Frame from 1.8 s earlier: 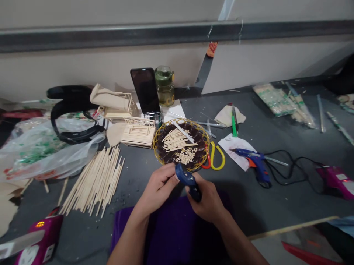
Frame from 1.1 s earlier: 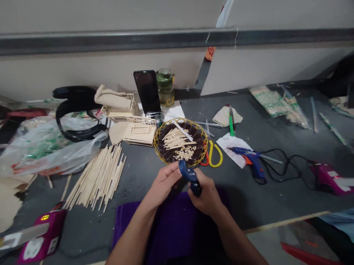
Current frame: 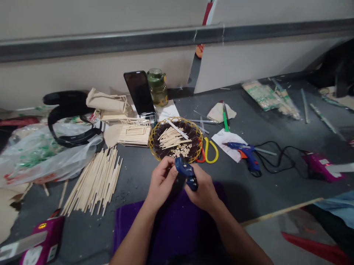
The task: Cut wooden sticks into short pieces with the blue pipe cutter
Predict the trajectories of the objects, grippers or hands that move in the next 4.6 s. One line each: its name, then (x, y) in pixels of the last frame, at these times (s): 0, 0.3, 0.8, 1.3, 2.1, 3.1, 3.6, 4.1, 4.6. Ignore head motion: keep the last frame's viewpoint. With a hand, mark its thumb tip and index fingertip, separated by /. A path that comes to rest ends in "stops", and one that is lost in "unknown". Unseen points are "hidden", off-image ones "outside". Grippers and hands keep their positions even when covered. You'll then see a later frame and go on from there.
blue pipe cutter: (186, 172) (184, 173) (182, 178) (184, 175) (182, 169) (185, 188) stops
short wooden stick stub: hidden hidden hidden hidden hidden (145, 151) (156, 153) hidden hidden
left hand: (179, 166)/(178, 171) (179, 166)/(177, 176) (176, 169)/(175, 179) (177, 164)/(176, 174) (176, 161)/(173, 170) (146, 153)/(144, 153) (155, 155)/(156, 157) (151, 154)/(152, 158) (161, 156)/(163, 159)
right hand: (189, 183)/(184, 172) (186, 183)/(183, 171) (187, 186)/(181, 173) (185, 183)/(186, 184) (184, 177)/(185, 178) (182, 198)/(184, 173) (200, 117)/(195, 118) (182, 122)/(180, 124) (184, 139)/(185, 143)

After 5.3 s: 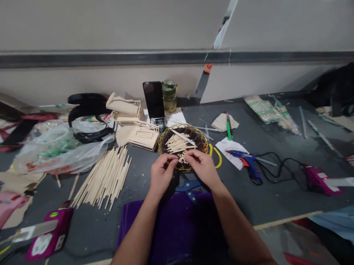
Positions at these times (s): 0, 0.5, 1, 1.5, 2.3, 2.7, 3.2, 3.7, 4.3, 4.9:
blue pipe cutter: (189, 188) (189, 188) (191, 189) (193, 180) (187, 176) (188, 176) (188, 179) (188, 182) (191, 184) (190, 199)
left hand: (177, 159)/(179, 160) (179, 159)/(180, 157) (173, 157)/(175, 157) (176, 157)/(175, 159) (183, 164)/(182, 172) (182, 164)/(181, 173) (186, 169)/(187, 163) (185, 172)/(185, 168) (189, 176)/(189, 175) (186, 195)/(187, 188)
right hand: (186, 156)/(184, 160) (191, 168)/(190, 168) (199, 205)/(194, 178) (198, 194)/(191, 174) (191, 187)/(190, 168) (191, 188)/(190, 170) (187, 193)/(184, 181) (188, 198)/(186, 187) (193, 201)/(188, 192) (194, 211)/(184, 193)

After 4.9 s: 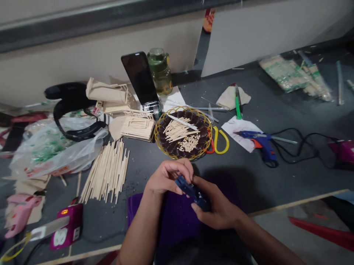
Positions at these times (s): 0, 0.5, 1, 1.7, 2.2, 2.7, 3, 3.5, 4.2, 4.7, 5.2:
blue pipe cutter: (192, 192) (194, 184) (198, 183) (203, 182) (201, 172) (185, 164) (195, 163) (209, 158) (185, 174) stops
short wooden stick stub: hidden hidden hidden hidden hidden hidden (172, 152) (167, 147) (161, 152) (169, 159) hidden
left hand: (184, 196)/(186, 185) (186, 187)/(193, 176) (194, 184)/(193, 175) (192, 184)/(194, 177) (190, 166)/(191, 166) (170, 151)/(176, 153) (172, 150)/(177, 146) (168, 150)/(171, 146) (162, 154)/(164, 147) (171, 160)/(175, 152) (179, 165)/(181, 167)
right hand: (196, 206)/(185, 189) (194, 197)/(187, 180) (195, 195)/(190, 186) (191, 191)/(194, 193) (189, 186)/(195, 191) (177, 179)/(179, 180) (189, 175)/(186, 174) (198, 171)/(196, 169) (181, 194)/(177, 189) (179, 194)/(174, 189) (178, 192)/(175, 187)

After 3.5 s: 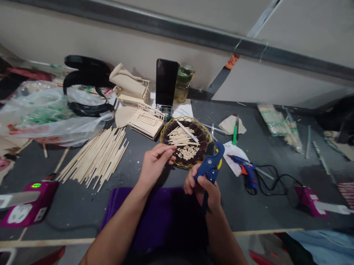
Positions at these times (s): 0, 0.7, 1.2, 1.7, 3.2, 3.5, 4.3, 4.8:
blue pipe cutter: (210, 168) (184, 177) (182, 177) (183, 176) (182, 186) (181, 188) (187, 174) (197, 166)
short wooden stick stub: (175, 148) (169, 150) (176, 158) hidden hidden hidden hidden (175, 158)
left hand: (176, 150)/(177, 148) (172, 152)/(172, 147) (179, 159)/(181, 154) (184, 166)/(183, 169) (186, 176)/(185, 175) (185, 177)/(184, 176) (190, 162)/(190, 162) (163, 144)/(181, 143)
right hand: (198, 177)/(195, 175) (177, 194)/(172, 190) (175, 194)/(169, 188) (175, 192)/(170, 187) (176, 195)/(179, 196) (176, 195)/(181, 198) (178, 186)/(177, 189) (185, 180)/(182, 179)

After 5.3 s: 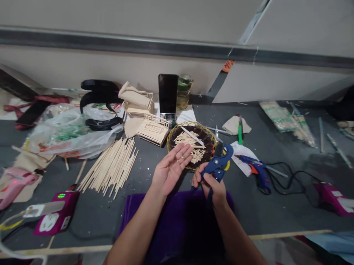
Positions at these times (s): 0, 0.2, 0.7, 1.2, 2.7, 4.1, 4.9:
blue pipe cutter: (216, 166) (219, 168) (223, 166) (217, 167) (237, 168) (236, 166) (229, 166)
left hand: (177, 151)/(184, 144) (186, 160)/(185, 144) (175, 149)/(181, 139) (166, 147)/(177, 137) (189, 154)/(190, 155) (179, 136)/(180, 138) (197, 143)/(192, 142)
right hand: (205, 174)/(201, 171) (207, 174)/(203, 171) (210, 174)/(205, 170) (204, 175)/(200, 173) (221, 171)/(218, 167) (221, 171)/(216, 168) (216, 172)/(211, 169)

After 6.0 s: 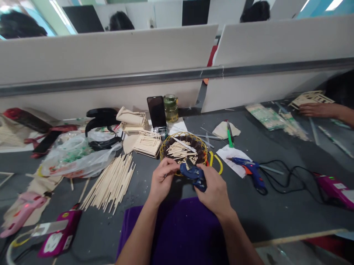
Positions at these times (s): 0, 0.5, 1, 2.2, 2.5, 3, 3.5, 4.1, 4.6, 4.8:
blue pipe cutter: (194, 176) (191, 178) (191, 179) (203, 172) (203, 172) (191, 176) (190, 177) (199, 176) (207, 170) (206, 170)
thin wooden stick: (179, 167) hidden hidden (181, 163) (179, 165) hidden hidden (184, 168) (173, 166) (172, 165)
left hand: (179, 169)/(185, 168) (179, 171)/(187, 175) (181, 172)/(187, 173) (183, 168)/(184, 162) (181, 168)/(181, 166) (183, 172)/(187, 171) (183, 172)/(187, 173) (184, 171)/(186, 166) (177, 163)/(176, 158) (175, 163)/(175, 158)
right hand: (198, 182)/(196, 166) (195, 185)/(193, 169) (196, 185)/(192, 171) (196, 178)/(195, 174) (195, 178)/(195, 173) (195, 183)/(192, 170) (195, 185)/(191, 170) (193, 180)/(194, 181) (195, 178)/(195, 175) (195, 179)/(195, 175)

